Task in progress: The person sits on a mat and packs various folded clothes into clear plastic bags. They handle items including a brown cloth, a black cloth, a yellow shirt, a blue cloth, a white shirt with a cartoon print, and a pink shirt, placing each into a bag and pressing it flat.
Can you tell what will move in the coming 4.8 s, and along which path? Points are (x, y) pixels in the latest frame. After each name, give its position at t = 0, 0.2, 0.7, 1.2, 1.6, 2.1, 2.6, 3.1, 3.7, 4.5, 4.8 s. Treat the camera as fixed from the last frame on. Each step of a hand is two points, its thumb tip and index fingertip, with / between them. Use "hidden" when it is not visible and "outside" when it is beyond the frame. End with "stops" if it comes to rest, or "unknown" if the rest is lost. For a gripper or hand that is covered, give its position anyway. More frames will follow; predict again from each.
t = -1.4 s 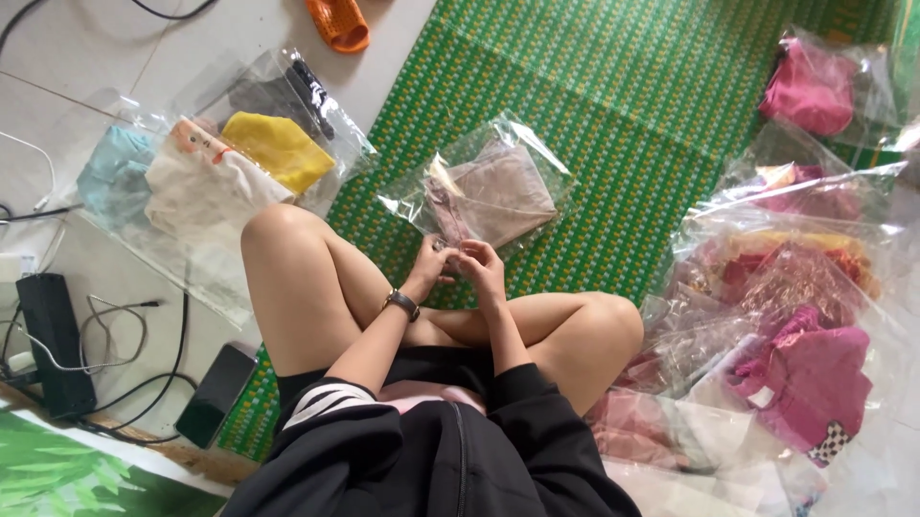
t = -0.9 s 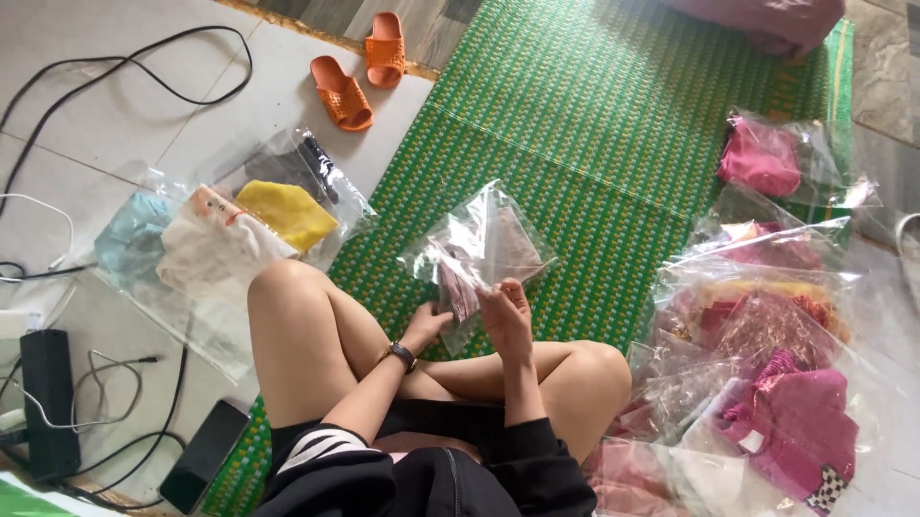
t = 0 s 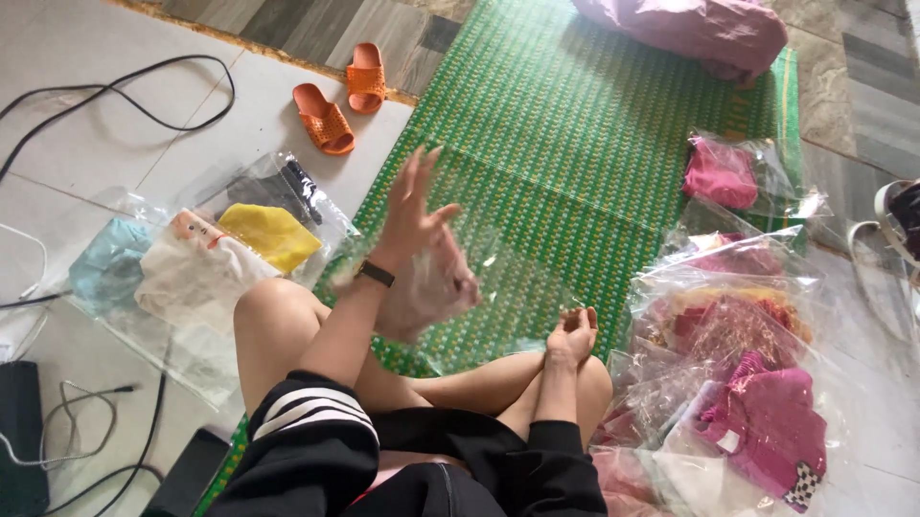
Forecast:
pale pink t-shirt: (428, 284) (422, 286) (443, 287) (499, 302) (487, 297) (454, 295) (450, 285) (456, 303) (464, 329) (456, 308) (499, 286)
clear plastic bag: (467, 294) (466, 289) (491, 286) (558, 251) (514, 211) (358, 176) (398, 175) stops
left hand: (453, 207)/(431, 159) (395, 265)/(366, 250) (426, 253)/(425, 256) (563, 257)/(552, 269) (472, 170)/(477, 183) (220, 211)/(219, 217) (475, 308)/(460, 267) (456, 329)/(460, 313) (445, 308)/(451, 297) (423, 342)/(428, 321) (402, 250)/(405, 248)
right hand: (586, 309)/(594, 309) (554, 295)/(579, 291) (491, 301)/(502, 294) (532, 296)/(528, 296) (537, 298)/(521, 297) (505, 303)/(509, 300) (485, 309)/(487, 289) (505, 288)/(506, 286) (535, 295)/(527, 299) (584, 296)/(588, 296) (653, 251)/(649, 250)

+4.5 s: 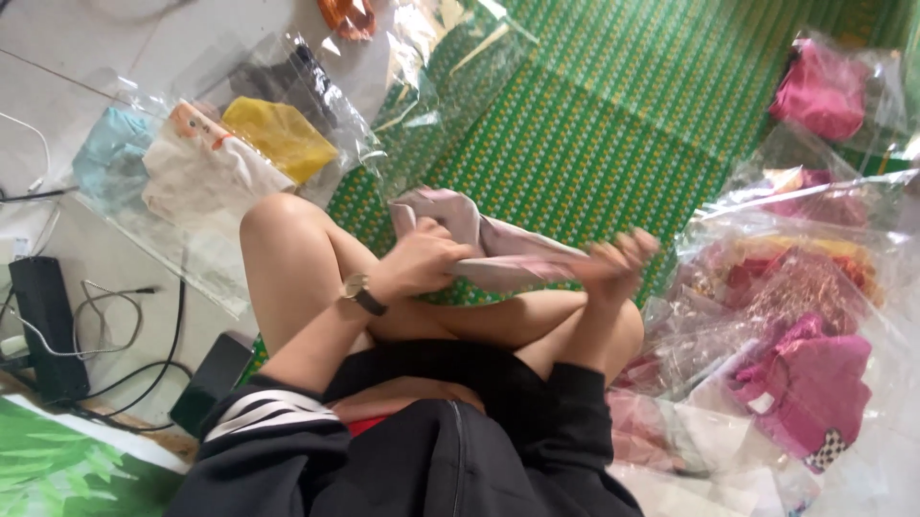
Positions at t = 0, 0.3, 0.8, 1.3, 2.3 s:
pale pink t-shirt: (496, 247) (551, 231) (578, 124) (516, 178) (519, 193)
left hand: (456, 280)/(463, 258) (442, 177)/(445, 174) (454, 142)/(464, 121) (437, 233)/(442, 225) (421, 209)/(424, 197)
right hand: (647, 250)/(652, 250) (755, 209)/(749, 207) (787, 241)/(793, 228) (601, 265)/(602, 259) (646, 222)/(650, 211)

